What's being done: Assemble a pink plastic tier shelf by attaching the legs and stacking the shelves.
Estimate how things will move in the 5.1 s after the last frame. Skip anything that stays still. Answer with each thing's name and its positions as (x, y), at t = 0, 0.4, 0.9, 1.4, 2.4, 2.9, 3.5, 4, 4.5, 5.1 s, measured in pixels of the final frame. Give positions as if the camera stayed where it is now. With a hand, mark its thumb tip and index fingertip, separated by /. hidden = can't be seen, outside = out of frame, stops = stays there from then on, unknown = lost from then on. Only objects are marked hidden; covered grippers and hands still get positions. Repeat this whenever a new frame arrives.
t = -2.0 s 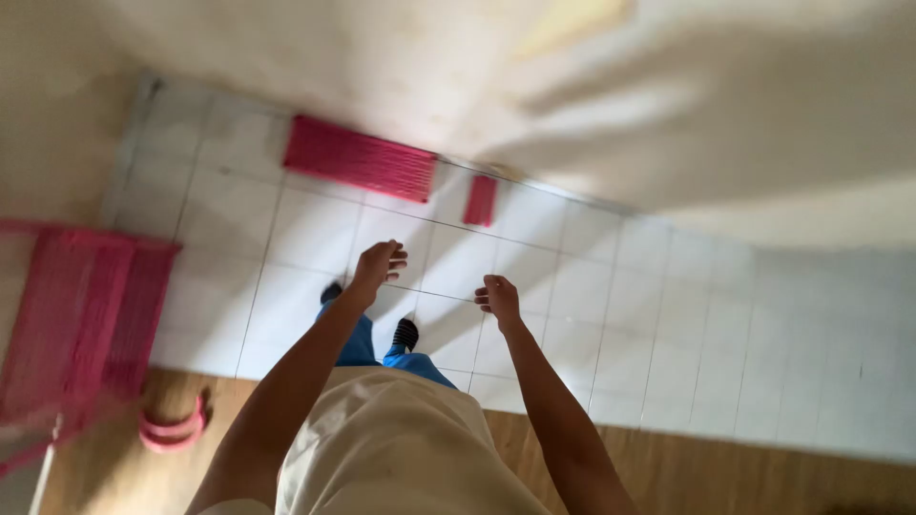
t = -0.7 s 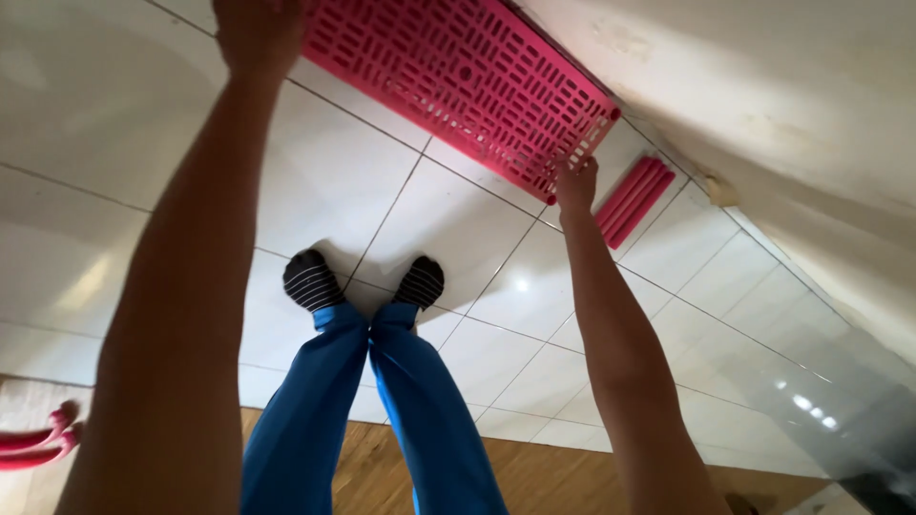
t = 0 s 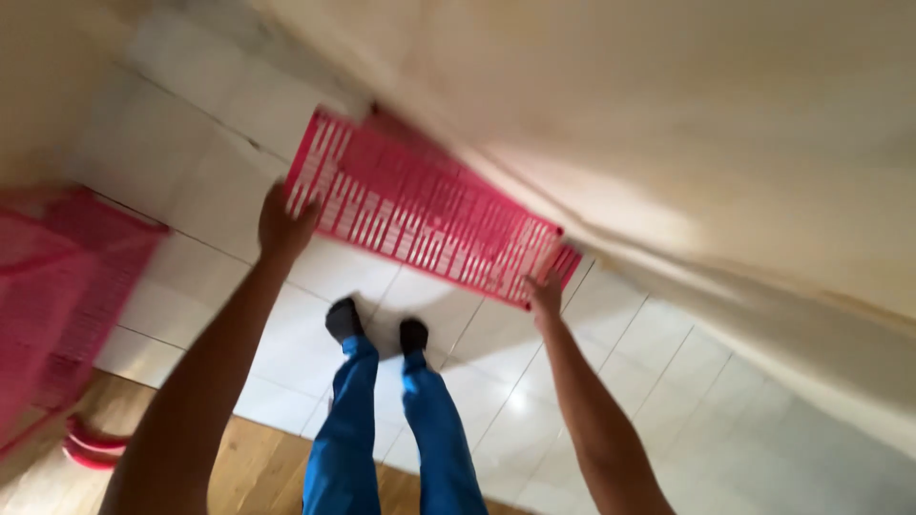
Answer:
pink slotted shelf panel: (426, 212) (107, 345) (77, 327) (92, 341) (34, 273) (35, 270) (52, 256) outside outside outside
left hand: (315, 208)/(299, 194) (69, 456)/(45, 465) (42, 444)/(23, 458) (98, 442)/(99, 449) (41, 382)/(33, 390) (37, 384)/(28, 387) (41, 382)/(34, 382) (72, 404)/(74, 391) (101, 379)/(109, 365) (89, 380)/(92, 371)
right hand: (518, 274)/(527, 263) (328, 163)/(328, 129) (307, 144)/(307, 117) (291, 162)/(289, 136) (235, 116)/(234, 93) (239, 113)/(242, 95) (250, 105)/(253, 85) (143, 244)/(98, 214) (54, 441)/outside (50, 434)/(15, 449)

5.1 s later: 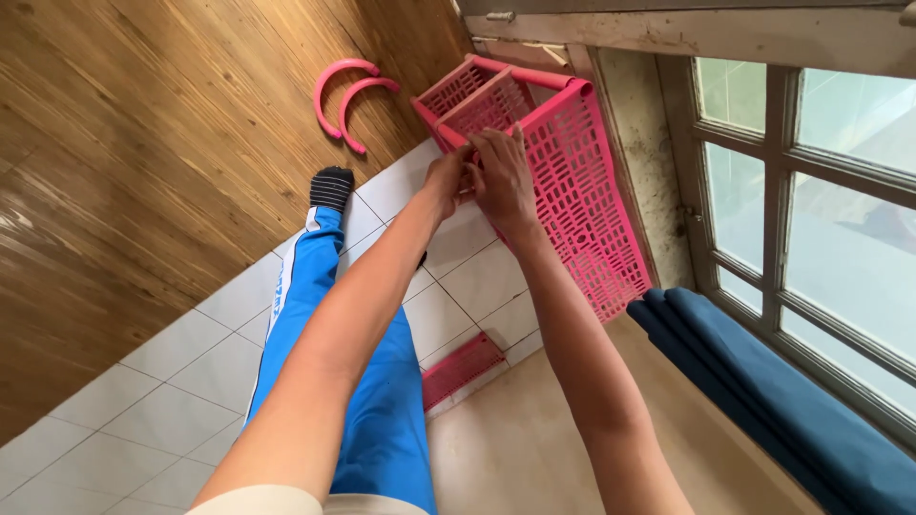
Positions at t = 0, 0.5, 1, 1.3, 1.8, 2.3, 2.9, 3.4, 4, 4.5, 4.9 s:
pink slotted shelf panel: (570, 203) (572, 200) (580, 204) (574, 211) (572, 219) (581, 234) (555, 230) (541, 225) (533, 218) (543, 223) (543, 223)
left hand: (470, 145)/(479, 154) (464, 156)/(484, 159) (517, 110)/(504, 94) (538, 108)/(539, 95) (530, 117)/(528, 99) (563, 204)/(584, 181) (586, 324)/(602, 322) (612, 315)/(606, 307) (600, 309)/(595, 293) (606, 301)/(602, 292) (585, 357)/(590, 361)
right hand: (472, 167)/(472, 134) (465, 174)/(465, 128) (557, 110)/(590, 77) (559, 118)/(578, 81) (550, 138)/(576, 102) (592, 323)/(607, 333) (562, 335)/(547, 327) (551, 331)/(532, 328) (549, 331)/(529, 325) (532, 320)/(535, 319) (497, 360)/(487, 343)

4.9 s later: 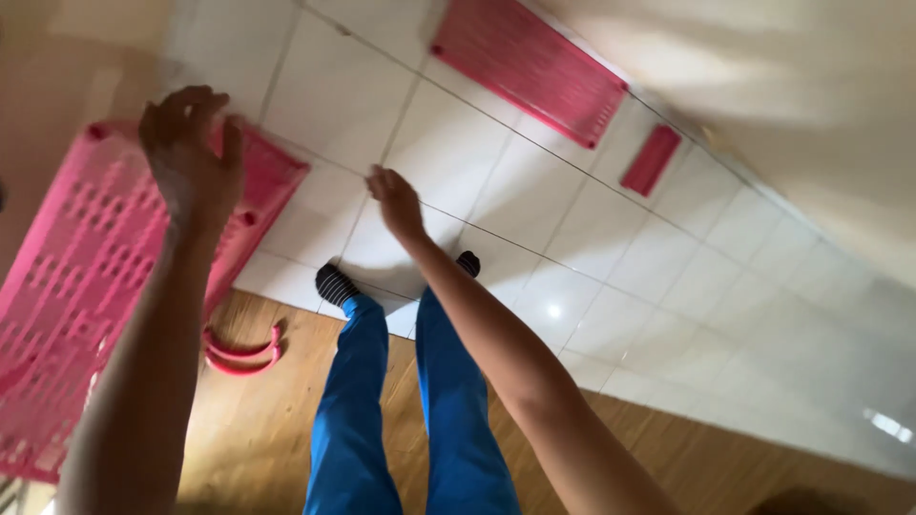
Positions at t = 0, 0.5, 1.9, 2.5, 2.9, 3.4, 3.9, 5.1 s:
pink plastic leg tube: (661, 164) (661, 164) (680, 171) (688, 197) (785, 242) (867, 207) (510, 283) outside
left hand: (222, 129)/(221, 108) (562, 114)/(564, 97) (668, 211)/(664, 206) (665, 202)/(658, 199) (819, 227)/(795, 220) (822, 256)/(791, 245) (448, 417)/(437, 388) outside
right hand: (377, 171)/(371, 177) (622, 199)/(598, 208) (677, 205)/(679, 207) (679, 219)/(671, 226) (780, 270)/(773, 275) (853, 265)/(839, 263) (568, 305)/(568, 295) outside/(114, 486)

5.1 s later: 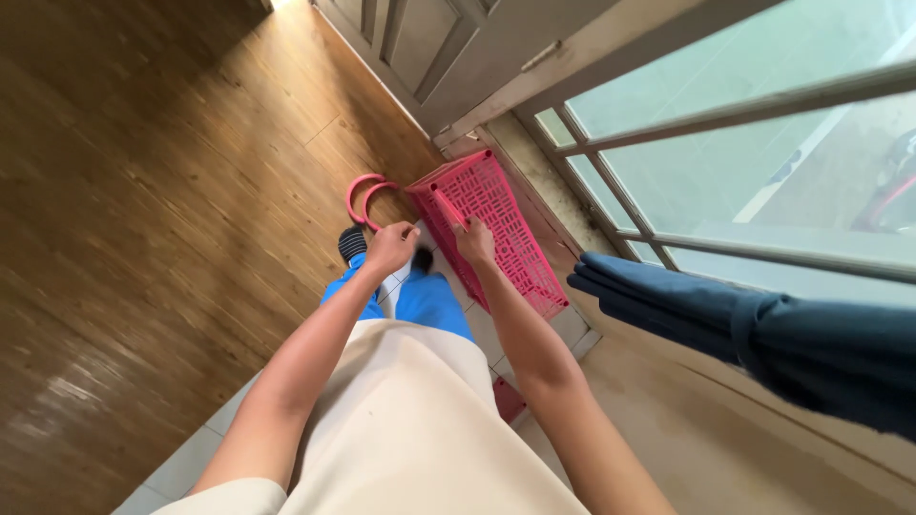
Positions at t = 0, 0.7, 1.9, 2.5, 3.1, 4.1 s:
pink plastic leg tube: (449, 210) (450, 191) (439, 194) (430, 199) stops
left hand: (417, 231)/(416, 231) (416, 208)/(414, 211) (408, 209)/(405, 213) (437, 221)/(435, 224) (444, 424)/(436, 417) outside
right hand: (455, 223)/(467, 218) (457, 205)/(466, 209) (443, 194)/(446, 197) (515, 242)/(504, 253) (419, 478)/(409, 473) outside

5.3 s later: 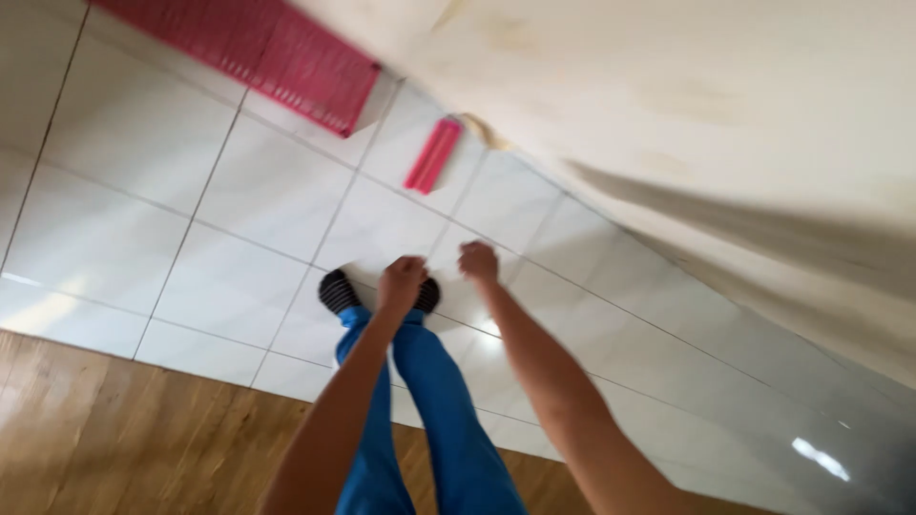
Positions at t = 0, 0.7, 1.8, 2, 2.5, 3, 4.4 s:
pink plastic leg tube: (441, 157) (466, 166) outside outside outside outside outside
left hand: (420, 260)/(423, 264) (423, 255)/(426, 257) outside outside outside outside outside
right hand: (465, 251)/(466, 251) (448, 193)/(458, 201) outside/(10, 205) outside outside outside outside

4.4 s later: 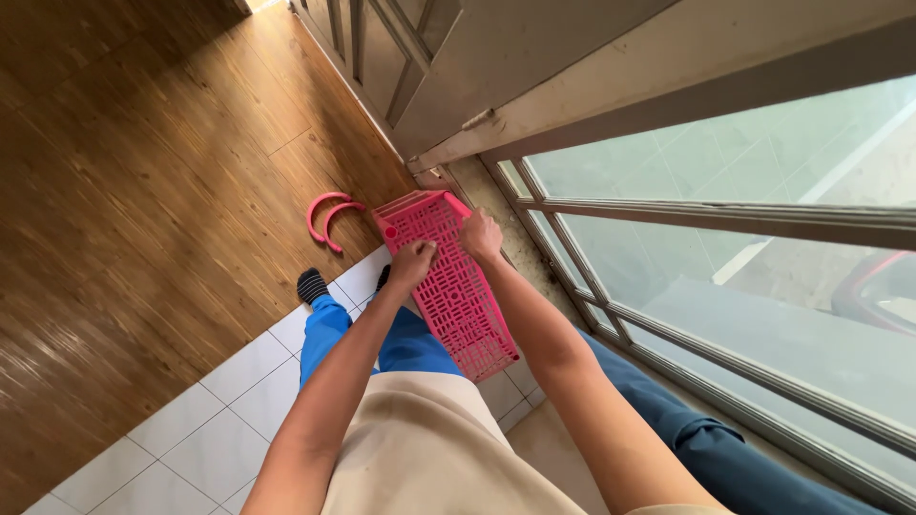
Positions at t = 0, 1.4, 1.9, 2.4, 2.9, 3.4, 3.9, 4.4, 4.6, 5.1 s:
pink plastic leg tube: (459, 207) (435, 243) stops
pink plastic leg tube: outside outside outside outside outside outside outside outside outside (435, 493)
left hand: (434, 242)/(436, 256) (399, 419)/(393, 417) outside outside outside outside outside outside outside (405, 477)/(405, 471)
right hand: (463, 217)/(474, 219) (411, 474)/(403, 464) outside outside outside outside outside outside outside (419, 506)/(425, 505)

